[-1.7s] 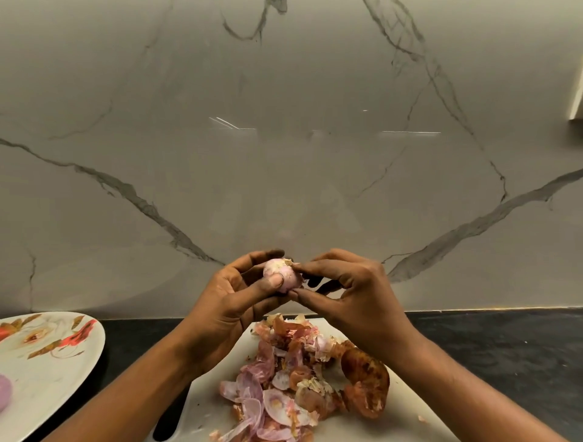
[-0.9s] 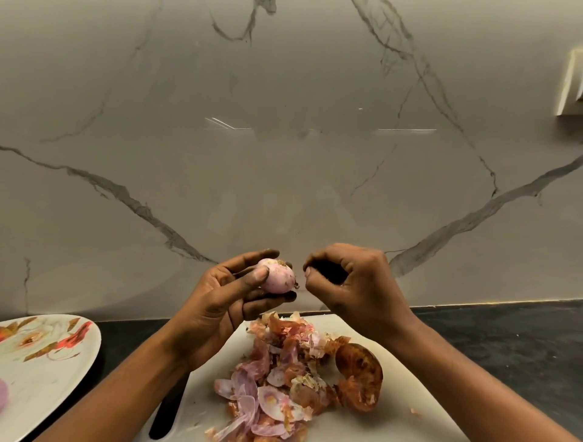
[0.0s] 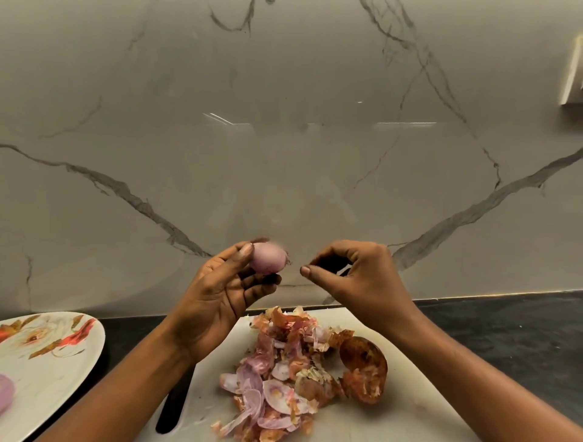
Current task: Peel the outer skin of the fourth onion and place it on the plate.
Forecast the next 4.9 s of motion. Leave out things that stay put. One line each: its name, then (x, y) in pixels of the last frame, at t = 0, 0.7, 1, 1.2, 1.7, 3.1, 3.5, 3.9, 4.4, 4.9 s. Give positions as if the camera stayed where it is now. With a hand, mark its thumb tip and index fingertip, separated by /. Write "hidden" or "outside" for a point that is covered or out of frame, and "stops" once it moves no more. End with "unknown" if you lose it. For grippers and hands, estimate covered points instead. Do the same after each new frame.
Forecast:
small pale purple onion: (269, 258) (270, 264) (269, 268) (268, 272) (262, 266) (287, 295) (293, 289) (293, 290) (297, 292) (297, 286)
left hand: (248, 250)/(271, 243) (250, 253)/(278, 246) (247, 257)/(280, 251) (253, 253)/(283, 254) (248, 251)/(272, 244) (274, 264)/(296, 267) (290, 283)/(298, 260) (271, 266)/(288, 262) (284, 275)/(297, 280) (290, 290)/(290, 273)
right hand: (308, 269)/(309, 266) (310, 272)/(311, 267) (308, 276)/(300, 254) (297, 280)/(292, 268) (305, 308)/(291, 307) (272, 325)/(278, 294) (282, 310)/(284, 288) (286, 314)/(277, 274) (294, 313)/(302, 290) (295, 310)/(301, 283)

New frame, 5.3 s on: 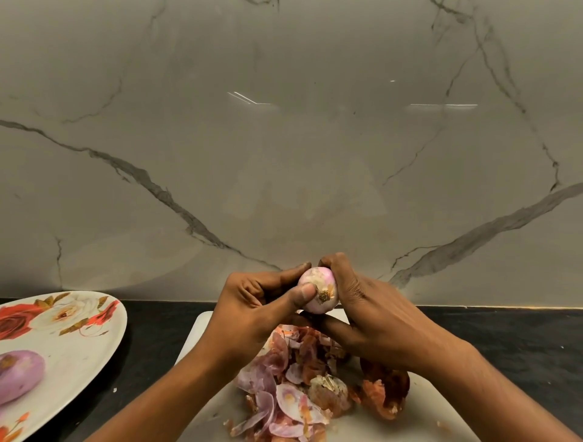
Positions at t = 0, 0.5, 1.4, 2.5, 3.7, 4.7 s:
small pale purple onion: (318, 290) (314, 291) (314, 298) (314, 293) (278, 291) outside
left hand: (302, 292)/(307, 270) (287, 276)/(290, 270) (314, 281)/(310, 271) (275, 330)/(301, 271) (261, 304)/(271, 274) outside
right hand: (307, 320)/(318, 278) (305, 323)/(316, 278) (309, 323)/(318, 292) (303, 314)/(306, 295) (324, 273)/(332, 313) (304, 292)/(314, 330)

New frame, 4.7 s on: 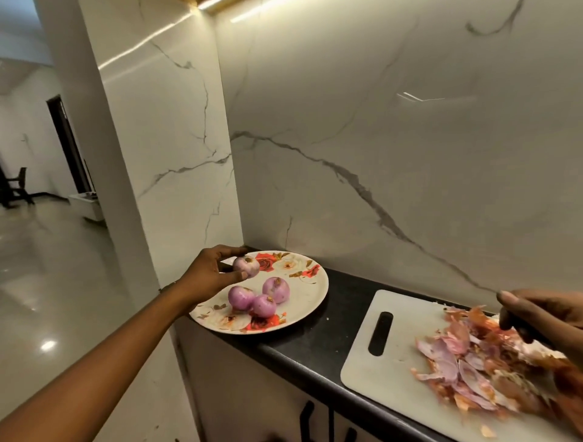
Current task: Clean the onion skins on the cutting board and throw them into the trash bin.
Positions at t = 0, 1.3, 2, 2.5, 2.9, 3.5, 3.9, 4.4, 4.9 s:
small pale purple onion: (246, 266) (255, 279) stops
white plastic cutting board: (474, 369) (474, 369) (474, 369) (504, 386) (500, 368) (490, 382) (470, 376) (455, 389) (444, 380)
pile of onion skins: (487, 363) (487, 363) (487, 363) (487, 363) (499, 344) (508, 276) (484, 271) (509, 274) (512, 248)
left hand: (247, 274)/(249, 248) (325, 297)/(338, 277) (366, 350)/(371, 327) (359, 356)/(342, 350) (372, 318)/(376, 327) (343, 308)/(355, 306) (319, 299)/(329, 294) (303, 310)/(314, 309) (300, 301)/(311, 301)
right hand: (504, 289)/(504, 328) (533, 367)/(520, 370) (519, 439)/(493, 401) outside outside (381, 317)/(362, 277) (388, 316)/(370, 283) (448, 297)/(435, 276) (425, 331)/(406, 298)

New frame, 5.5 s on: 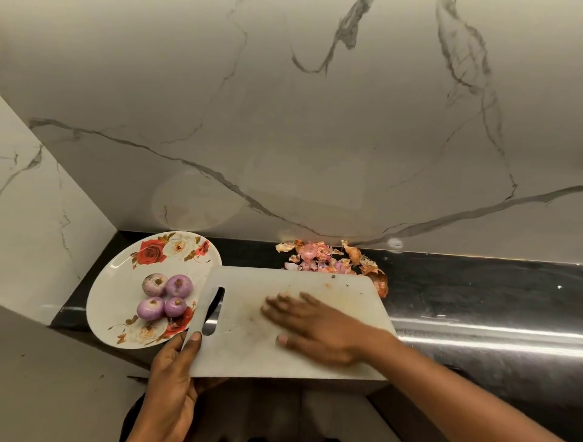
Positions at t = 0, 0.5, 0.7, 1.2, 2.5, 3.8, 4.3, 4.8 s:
white plastic cutting board: (293, 321) (288, 318) (289, 325) (293, 319) (269, 321) (505, 426) (519, 412) (533, 398)
left hand: (200, 332)/(206, 319) (188, 335)/(194, 322) (186, 336)/(194, 323) (193, 334)/(200, 319) (171, 334)/(179, 324) (412, 408)/(408, 406) unknown
right hand: (281, 335)/(265, 303) (313, 358)/(289, 325) (329, 320)/(313, 290) (276, 343)/(255, 309) (347, 295)/(341, 268) (411, 334)/(417, 297) (332, 380)/(321, 342) (323, 321)/(317, 289)

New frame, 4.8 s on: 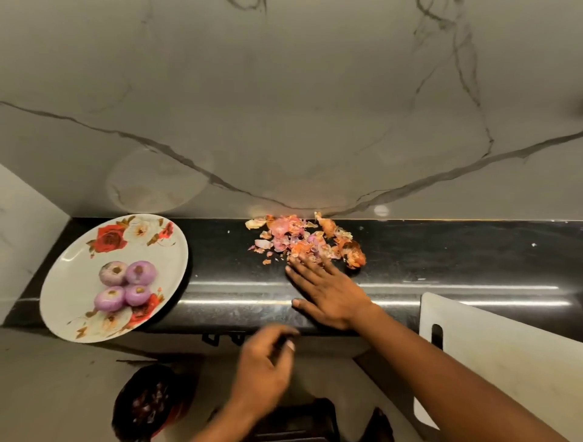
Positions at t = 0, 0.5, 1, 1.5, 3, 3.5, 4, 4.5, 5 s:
pile of onion skins: (305, 240) (301, 241) (289, 238) (288, 235) (81, 335) (91, 423) (141, 404) stops
left hand: (290, 345)/(301, 335) (244, 260)/(214, 247) (270, 228)/(253, 215) (283, 222)/(288, 217) (39, 358)/(42, 327) (75, 439)/(74, 426) (121, 420)/(129, 407) (105, 426)/(113, 413) (45, 439)/(57, 411)
right hand: (295, 299)/(289, 266) (354, 237)/(372, 225) (303, 228)/(318, 215) (292, 225)/(294, 213) (52, 346)/(37, 333) (62, 436)/(69, 438) (124, 406)/(122, 415) (117, 398)/(115, 407) (95, 408)/(81, 415)

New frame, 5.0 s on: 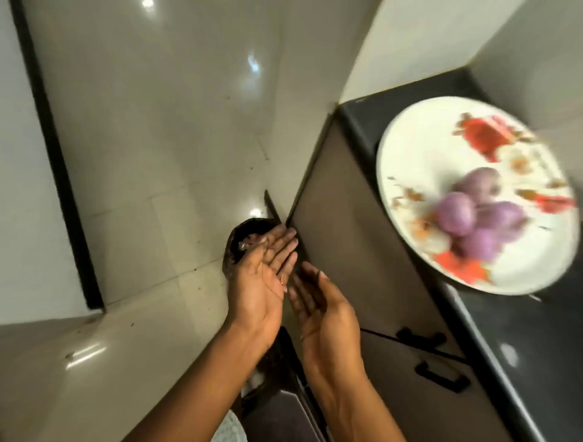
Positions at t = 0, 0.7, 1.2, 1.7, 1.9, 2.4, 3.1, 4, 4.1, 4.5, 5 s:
left hand: (264, 244)/(283, 230) outside outside outside outside outside outside outside outside outside outside
right hand: (317, 278)/(301, 265) outside outside outside outside outside outside outside outside outside outside

